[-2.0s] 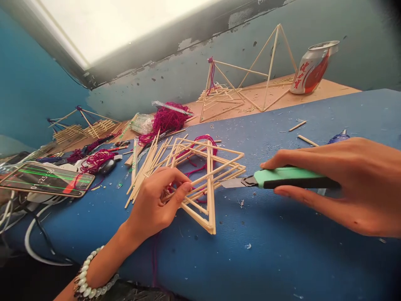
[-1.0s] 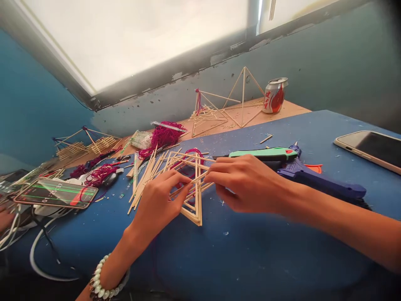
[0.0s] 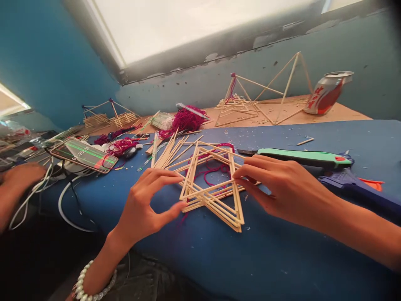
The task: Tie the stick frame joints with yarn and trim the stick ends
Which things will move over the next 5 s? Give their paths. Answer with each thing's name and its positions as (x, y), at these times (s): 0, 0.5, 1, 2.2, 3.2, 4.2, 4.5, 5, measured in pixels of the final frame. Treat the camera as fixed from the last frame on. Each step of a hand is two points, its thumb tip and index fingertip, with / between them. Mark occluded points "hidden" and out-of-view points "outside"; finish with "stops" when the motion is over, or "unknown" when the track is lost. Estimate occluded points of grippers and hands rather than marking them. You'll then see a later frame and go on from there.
star-shaped wooden stick frame: (212, 181) (208, 181) (203, 182) (205, 185) (221, 180) (228, 166) (224, 166) (220, 167)
left hand: (184, 198)/(183, 183) (186, 196)/(187, 186) (161, 188)/(173, 176) (230, 219)/(227, 197) (213, 207)/(225, 209) (227, 187)/(222, 196) (223, 189)/(219, 197) (217, 194)/(220, 193)
right hand: (240, 178)/(239, 183) (239, 179)/(236, 180) (255, 157)/(263, 171) (239, 183)/(239, 183) (236, 179)/(235, 189) (238, 195)/(237, 207) (239, 196)/(238, 208) (235, 195)/(233, 203)

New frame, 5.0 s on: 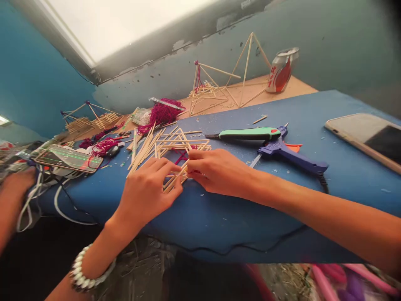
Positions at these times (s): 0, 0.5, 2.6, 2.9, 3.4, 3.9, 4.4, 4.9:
star-shaped wooden stick frame: (177, 154) (171, 163) hidden (176, 160) (168, 156) (167, 158) (169, 155) (170, 155)
green and black utility knife: (246, 134) (229, 137) (215, 170) (235, 186) (241, 172) (219, 179) (214, 175) (213, 173)
left hand: (175, 175)/(178, 174) (160, 184)/(172, 177) unknown
right hand: (189, 174)/(191, 180) (228, 140)/(232, 135) (214, 177)/(212, 175) (229, 192)/(228, 184) (231, 177)/(224, 167) (212, 183)/(205, 174) (207, 179)/(205, 171) (211, 180)/(208, 177)

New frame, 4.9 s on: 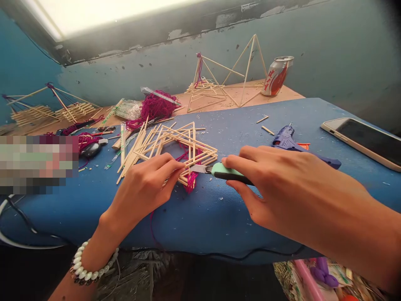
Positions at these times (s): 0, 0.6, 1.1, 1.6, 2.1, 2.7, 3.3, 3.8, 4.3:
star-shaped wooden stick frame: (182, 152) (180, 148) (178, 148) (178, 147) (179, 145) (180, 147) (177, 145) stops
green and black utility knife: (232, 172) (223, 168) (217, 168) (215, 164) (218, 163) (216, 165) (209, 161) (217, 162) (214, 159)
left hand: (181, 171)/(183, 170) (181, 165)/(180, 164) (181, 164)/(180, 164) (181, 163)/(180, 163) (180, 161)/(179, 159) (182, 162)/(178, 166) stops
right hand: (236, 181)/(231, 177) (229, 179)/(225, 176) (227, 177)/(225, 173) (232, 174)/(220, 172) (222, 174)/(219, 164) (225, 175)/(223, 169) (218, 169)/(212, 161) (221, 173)/(219, 164) (218, 169)/(216, 160)

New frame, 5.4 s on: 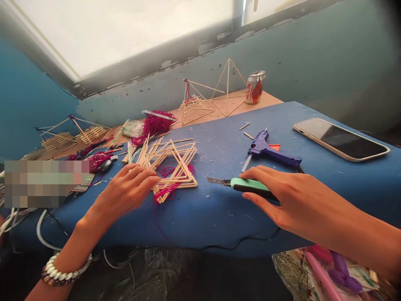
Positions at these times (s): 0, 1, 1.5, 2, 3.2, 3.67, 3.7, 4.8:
star-shaped wooden stick frame: (172, 167) (169, 171) (168, 171) (168, 171) (179, 168) (176, 169) (176, 169) (165, 162)
green and black utility knife: (247, 186) (229, 179) (198, 173) (196, 173) (215, 158) (209, 171) stops
left hand: (153, 183)/(159, 184) (162, 191)/(170, 194) (173, 183)/(176, 176) (171, 187)/(178, 177) (158, 178)/(173, 180) (166, 184)/(156, 163) (166, 184)/(156, 164) (157, 178)/(145, 166)
right hand: (245, 191)/(241, 182) (228, 181)/(226, 170) (202, 177)/(198, 168) (204, 178)/(200, 171) (215, 159)/(218, 154) (197, 171)/(200, 155) (197, 171)/(200, 155) (271, 159)/(277, 156)

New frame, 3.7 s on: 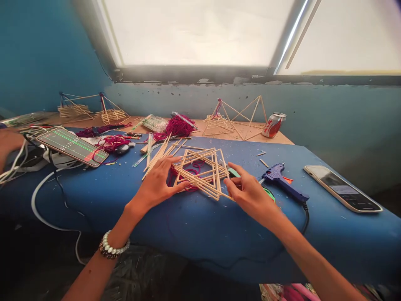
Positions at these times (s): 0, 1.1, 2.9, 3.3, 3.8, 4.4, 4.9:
star-shaped wooden stick frame: (200, 171) (191, 162) (188, 161) (189, 163) (189, 163) (184, 161) (179, 158)
blue hot glue gun: (283, 181) (281, 180) (298, 158) (280, 165) (280, 169) stops
left hand: (189, 182)/(182, 162) (186, 174)/(167, 160) (185, 179)/(167, 162) (185, 179)/(168, 163) (185, 177)/(170, 162) (185, 177)/(171, 168) (181, 173)/(163, 165)
right hand: (224, 179)/(223, 166) (288, 188)/(292, 187) (290, 176)/(291, 175) (286, 179)/(290, 173) (206, 178)/(209, 177) (202, 172)/(203, 177) (192, 178)/(191, 175)

